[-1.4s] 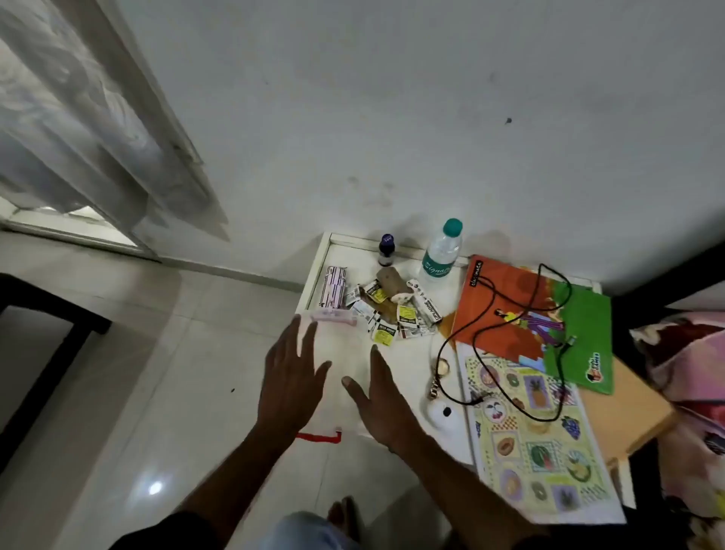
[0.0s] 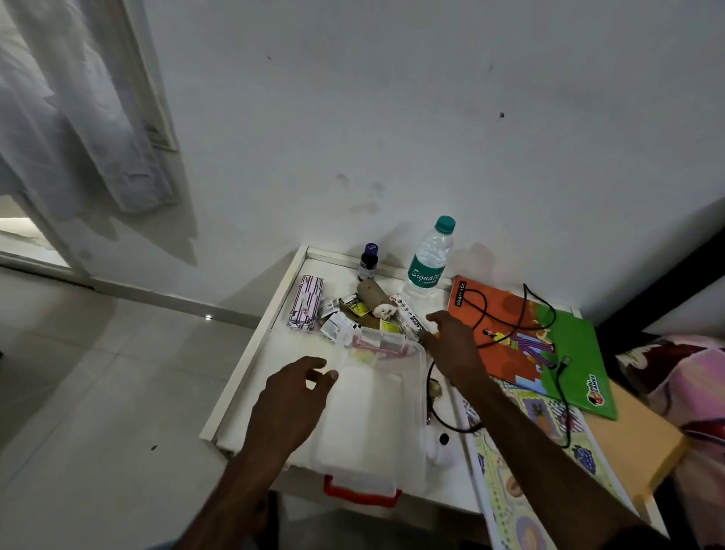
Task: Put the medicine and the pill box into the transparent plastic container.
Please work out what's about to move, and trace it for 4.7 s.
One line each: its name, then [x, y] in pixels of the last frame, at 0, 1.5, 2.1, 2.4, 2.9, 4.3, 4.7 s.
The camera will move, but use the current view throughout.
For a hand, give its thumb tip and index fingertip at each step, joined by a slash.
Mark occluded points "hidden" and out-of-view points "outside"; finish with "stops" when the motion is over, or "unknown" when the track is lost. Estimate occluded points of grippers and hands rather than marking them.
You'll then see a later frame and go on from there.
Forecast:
white roll with red print: [306, 302] [374, 350] [349, 426] [351, 426] [351, 424] hidden hidden
brown bandage roll: [375, 298] [375, 298] [375, 298] [375, 298] [371, 294] [376, 444] [375, 443]
left hand: [336, 367]/[327, 361] [339, 382]/[332, 372] [338, 371]/[336, 361] [348, 392]/[332, 376] [350, 388]/[333, 372] [394, 427]/[375, 394] [395, 438]/[373, 399]
right hand: [421, 333]/[427, 318] [410, 336]/[402, 329] [345, 417]/[355, 388] [347, 415]/[354, 392] [371, 296]/[385, 299] [394, 418]/[380, 394] [426, 322]/[433, 313]

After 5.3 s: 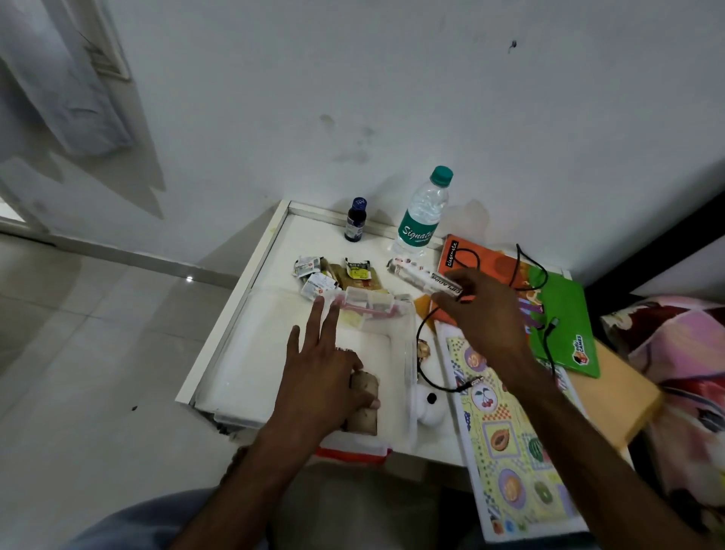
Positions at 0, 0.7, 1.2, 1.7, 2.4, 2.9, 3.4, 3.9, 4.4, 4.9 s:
long white medicine box: [425, 278] [389, 398] [385, 407] [385, 399] stops
small dark bottle with blue cap: [356, 220] [356, 220] [356, 220] [356, 220] [352, 209] [347, 308] [342, 318] stops
blister pack of yellow capsules: [358, 277] [358, 277] [358, 277] [358, 277] [358, 277] [358, 277] [358, 277] [358, 277] [359, 273] [363, 249]
left hand: [382, 399]/[362, 363] [371, 379]/[359, 361] [381, 373]/[365, 350] [334, 313]/[338, 298] [321, 308]/[319, 291] [321, 306]/[319, 295] [319, 306]/[317, 296] [319, 290]/[316, 290] [311, 286]/[311, 287] [305, 278]/[308, 280]
right hand: [436, 293]/[444, 275] [394, 354]/[372, 352] [383, 368]/[374, 345] [368, 272]/[365, 258] [339, 215]/[358, 209] [333, 319]/[347, 300] [331, 330]/[343, 309] [353, 281]/[346, 255] [368, 277]/[352, 245] [374, 249]/[370, 218]

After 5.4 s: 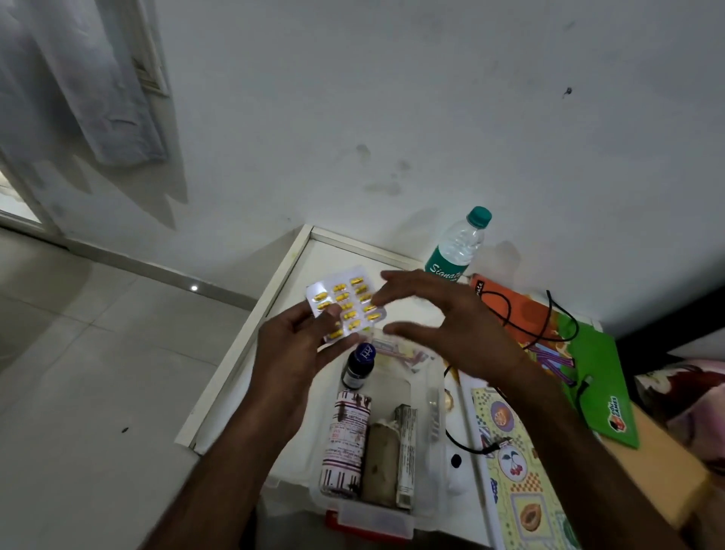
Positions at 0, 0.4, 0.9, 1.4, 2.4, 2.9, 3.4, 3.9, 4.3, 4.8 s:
blister pack of yellow capsules: [346, 303] [353, 309] [357, 313] [393, 433] [381, 458] stops
silver blister pack of white tablets: [423, 337] [420, 334] [437, 288] [488, 405] [424, 419] [400, 458] [396, 457] [406, 453] stops
left hand: [336, 307]/[345, 300] [344, 315]/[349, 303] [348, 316]/[351, 304] [392, 438]/[399, 403] [408, 366]/[419, 370] [418, 428]/[420, 401] [412, 417]/[405, 388] [334, 329]/[335, 319] [315, 298]/[322, 287] [311, 274]/[321, 278]
right hand: [386, 326]/[375, 301] [426, 345]/[420, 324] [430, 306]/[439, 288] [492, 427]/[506, 396] [452, 424]/[443, 419] [478, 410]/[468, 398] [434, 429]/[435, 407] [385, 302]/[382, 294] [327, 297]/[351, 290] [350, 259]/[355, 256]

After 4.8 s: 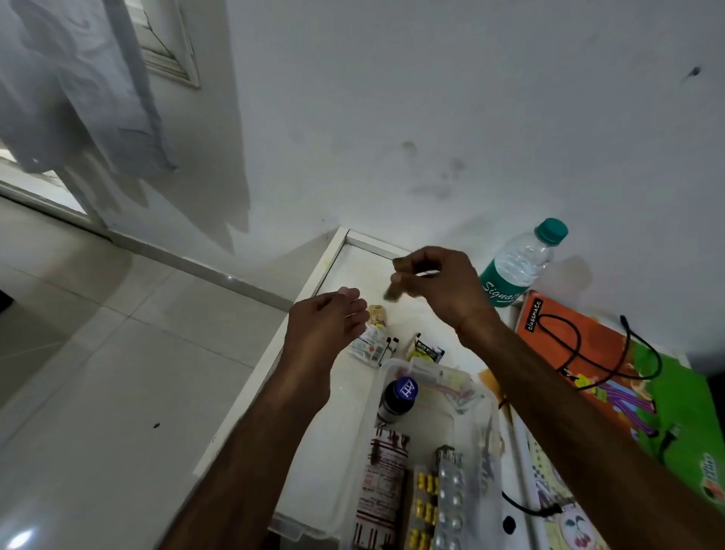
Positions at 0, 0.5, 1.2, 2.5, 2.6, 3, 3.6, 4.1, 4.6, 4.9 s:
narrow silver pill strips: [354, 312] [353, 311] [369, 310] [335, 325] [334, 325] [343, 324] [369, 341] [488, 464] [493, 503] [522, 469]
left hand: [347, 293]/[358, 296] [366, 312]/[373, 307] [357, 313]/[358, 298] [335, 305]/[354, 300] [334, 303]/[354, 300] [343, 303]/[365, 299] [363, 291]/[397, 302] [499, 423]/[527, 434] [495, 450]/[528, 485] [493, 443]/[523, 469]
right hand: [391, 275]/[397, 271] [387, 306]/[388, 290] [392, 274]/[399, 262] [388, 311]/[384, 297] [375, 312]/[373, 300] [372, 308]/[378, 292] [370, 293]/[369, 285] [506, 433]/[525, 411] [505, 475]/[503, 460] [537, 446]/[518, 422]

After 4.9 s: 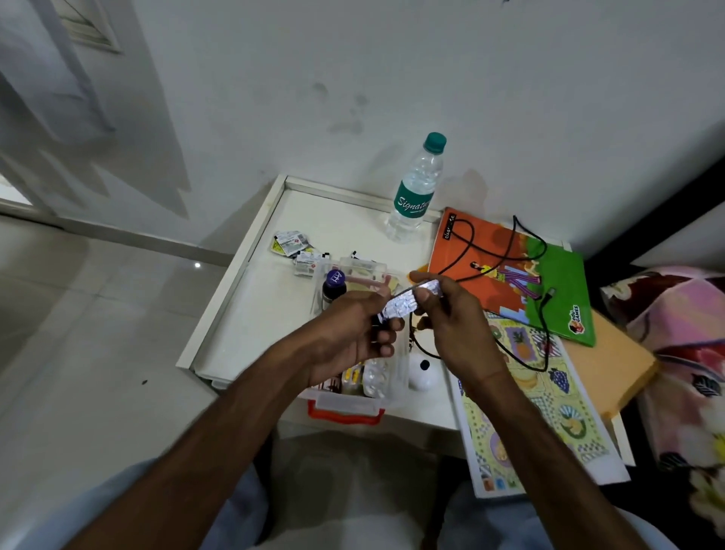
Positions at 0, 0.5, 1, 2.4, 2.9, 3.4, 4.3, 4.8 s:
narrow silver pill strips: [408, 301] [377, 294] [315, 356] stops
yellow and white swab sachets: hidden hidden hidden [370, 260] [357, 245] [339, 223] [243, 228] [239, 231]
left hand: [388, 289]/[411, 304] [372, 285]/[390, 300] [313, 282]/[312, 288] [293, 233]/[312, 240] [290, 228]/[305, 239] [282, 211]/[304, 217] [196, 193]/[253, 199] [191, 198]/[243, 196]
right hand: [422, 289]/[410, 278] [398, 282]/[387, 277] [327, 321]/[318, 318] [371, 262]/[366, 250] [394, 276]/[379, 272] [333, 222]/[338, 194] [311, 265]/[326, 243] [291, 262]/[318, 247]

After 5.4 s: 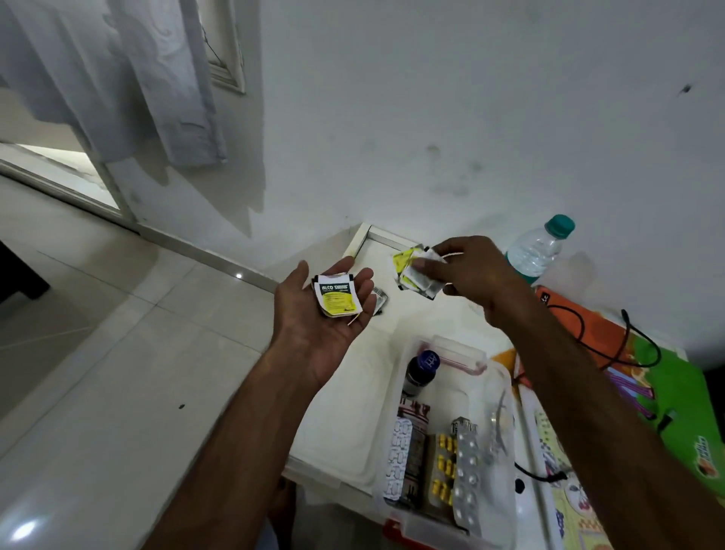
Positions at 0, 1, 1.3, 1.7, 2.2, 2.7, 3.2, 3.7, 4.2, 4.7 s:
yellow and white swab sachets: [338, 295] [384, 300] [381, 305] [319, 311] [323, 313] [356, 311] [392, 313] [399, 301] [453, 356] [447, 400]
yellow and white swab sachets: [419, 271] [399, 304] hidden hidden hidden hidden hidden hidden hidden hidden
yellow and white swab sachets: [378, 299] [378, 299] [378, 299] [378, 299] [366, 303] [407, 245] [425, 272] hidden hidden hidden
left hand: [310, 262]/[357, 264] [359, 259]/[403, 266] [351, 263]/[399, 274] [282, 273]/[319, 280] [289, 278]/[327, 281] [337, 270]/[379, 284] [365, 261]/[411, 283] [386, 263]/[414, 278] [457, 294]/[496, 304] [412, 350]/[410, 333]
right hand: [412, 263]/[423, 261] [400, 287]/[416, 288] [397, 283]/[398, 279] [392, 287]/[389, 275] [355, 309]/[382, 290] [402, 249]/[404, 222] [442, 271]/[428, 254] [396, 339]/[381, 306] [456, 331]/[454, 326] [455, 370]/[453, 364]

